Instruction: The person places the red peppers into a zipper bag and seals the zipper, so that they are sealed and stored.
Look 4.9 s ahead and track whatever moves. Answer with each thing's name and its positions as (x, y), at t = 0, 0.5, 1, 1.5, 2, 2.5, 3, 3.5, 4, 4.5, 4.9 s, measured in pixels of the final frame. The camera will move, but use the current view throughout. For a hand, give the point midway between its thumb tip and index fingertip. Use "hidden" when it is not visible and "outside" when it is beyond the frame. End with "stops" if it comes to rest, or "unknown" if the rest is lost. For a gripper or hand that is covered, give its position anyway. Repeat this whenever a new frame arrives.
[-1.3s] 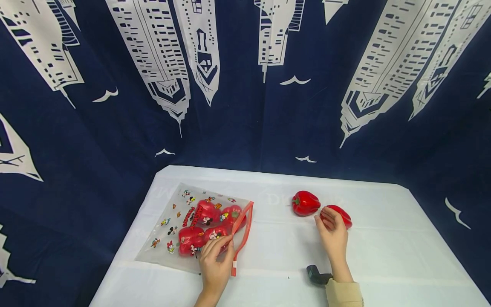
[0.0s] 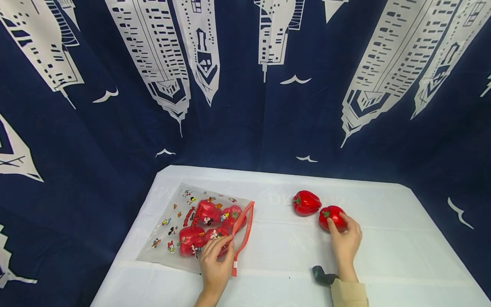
red bell pepper: (333, 219) (320, 220) (295, 224) (270, 229) (256, 232) (244, 236) (237, 237) (232, 237) stops
right hand: (341, 216) (330, 218) (307, 223) (284, 227) (270, 230) (257, 234) (250, 236) (246, 240) (244, 242) (259, 234) (281, 222)

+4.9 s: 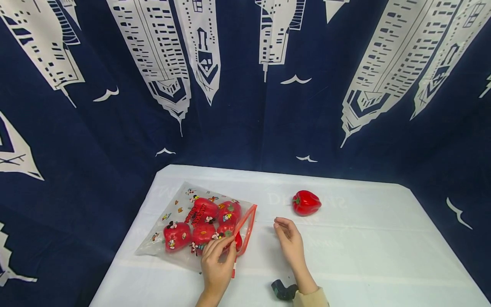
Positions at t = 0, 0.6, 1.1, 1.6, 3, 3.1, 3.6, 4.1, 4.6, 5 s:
red bell pepper: (306, 203) (306, 203) (306, 203) (306, 203) (286, 210) (282, 211) (264, 220) (250, 226) (248, 224) (243, 222)
right hand: (281, 222) (308, 207) (316, 203) (314, 202) (302, 209) (298, 210) (280, 219) (264, 225) (259, 227) (255, 226)

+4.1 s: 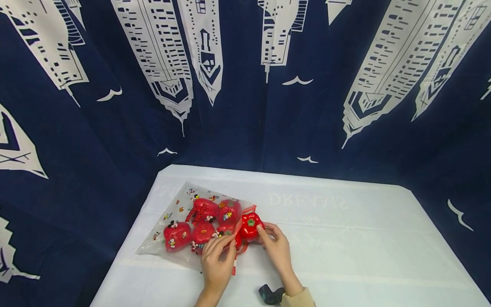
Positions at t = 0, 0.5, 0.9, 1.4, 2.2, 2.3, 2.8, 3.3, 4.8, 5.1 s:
clear cartoon-print zipper bag with red zip: (200, 228) (200, 228) (199, 228) (198, 228) (199, 228) (199, 228) (200, 229) (201, 229) (221, 216) (237, 209)
red bell pepper: (229, 237) (229, 237) (229, 237) (229, 237) (229, 237) (229, 237) (229, 237) (229, 237) (233, 235) (238, 231)
red bell pepper: (251, 226) (249, 224) (245, 222) (240, 219) (231, 214) (231, 214) (232, 213) (232, 213) (249, 213) (260, 215)
left hand: (240, 238) (240, 238) (239, 238) (240, 239) (240, 242) (240, 242) (238, 245) (224, 253) (216, 241) (223, 230)
right hand: (265, 225) (260, 227) (256, 226) (252, 224) (245, 223) (246, 223) (259, 214) (262, 205) (278, 213) (289, 221)

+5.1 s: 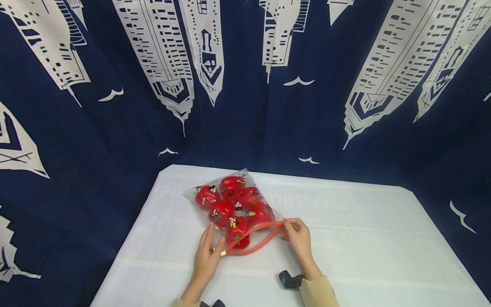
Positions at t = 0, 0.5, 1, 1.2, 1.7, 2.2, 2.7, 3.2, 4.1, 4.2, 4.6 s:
clear cartoon-print zipper bag with red zip: (238, 210) (252, 213) (253, 215) (252, 215) (251, 211) (252, 204) (251, 205) (248, 216) (254, 218) stops
red bell pepper: (239, 232) (245, 231) (246, 234) (246, 233) (245, 225) (245, 210) (244, 215) (240, 225) (252, 228) stops
red bell pepper: (261, 216) (272, 224) (274, 228) (274, 228) (272, 223) (272, 210) (271, 214) (265, 233) (277, 232) stops
left hand: (224, 230) (231, 223) (225, 243) (221, 242) (216, 234) (214, 217) (216, 217) (216, 222) (236, 238) (237, 240) (239, 241)
right hand: (289, 222) (300, 238) (301, 249) (302, 248) (302, 241) (307, 224) (304, 226) (284, 252) (245, 246) (244, 245) (242, 243)

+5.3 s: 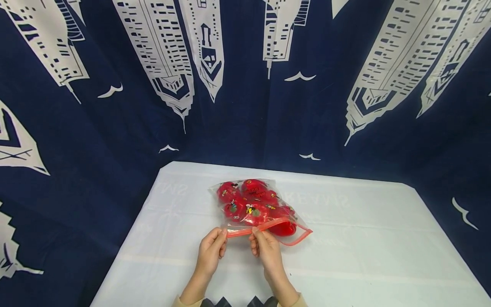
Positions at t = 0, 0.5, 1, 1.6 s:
clear cartoon-print zipper bag with red zip: (257, 211) (254, 208) (248, 208) (246, 214)
red bell pepper: (257, 217) (252, 216) (243, 218) (240, 225)
red bell pepper: (283, 222) (281, 217) (273, 217) (270, 226)
left hand: (231, 237) (219, 234) (206, 232) (202, 236)
right hand: (257, 235) (276, 232) (294, 233) (296, 244)

